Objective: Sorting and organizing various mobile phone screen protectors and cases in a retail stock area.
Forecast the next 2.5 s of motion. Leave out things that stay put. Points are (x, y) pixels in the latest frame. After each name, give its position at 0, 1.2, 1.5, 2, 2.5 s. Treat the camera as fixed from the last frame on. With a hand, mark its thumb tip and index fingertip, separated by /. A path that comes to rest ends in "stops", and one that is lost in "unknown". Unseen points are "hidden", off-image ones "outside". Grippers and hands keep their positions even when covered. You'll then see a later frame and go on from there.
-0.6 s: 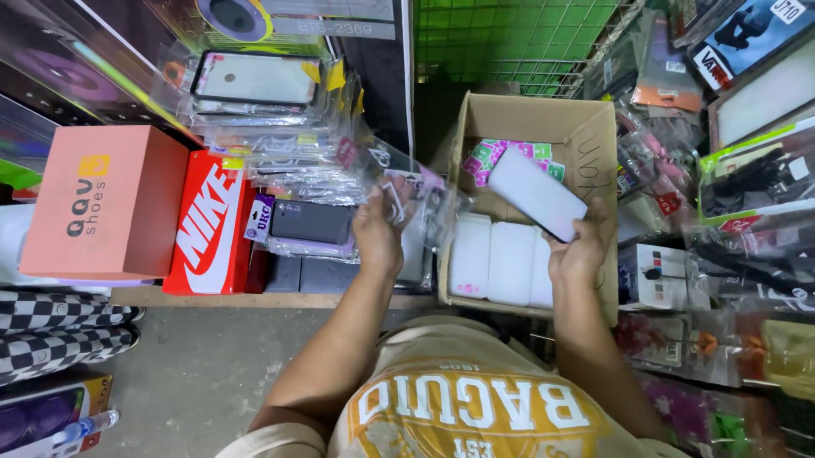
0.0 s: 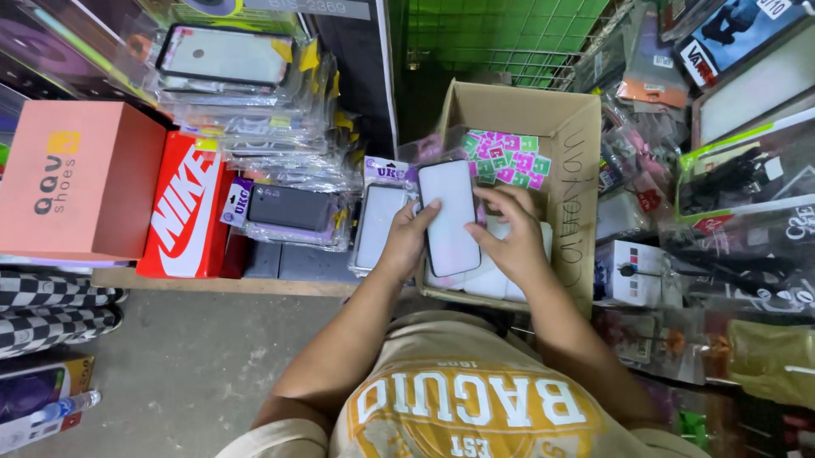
black-rimmed phone case: (450, 218) (448, 241) (450, 243) (451, 245) (438, 238)
clear plastic sleeve: (442, 191) (445, 229) (447, 232) (449, 227) (438, 230)
white foam insert: (450, 218) (448, 241) (450, 243) (452, 243) (449, 236)
left hand: (436, 203)/(445, 201) (429, 210)/(462, 219) (435, 212)/(466, 222) (435, 213)/(472, 230) (417, 207)/(462, 224)
right hand: (468, 229)/(480, 190) (456, 243)/(467, 192) (459, 247)/(472, 194) (467, 234)/(481, 198) (480, 210)/(486, 198)

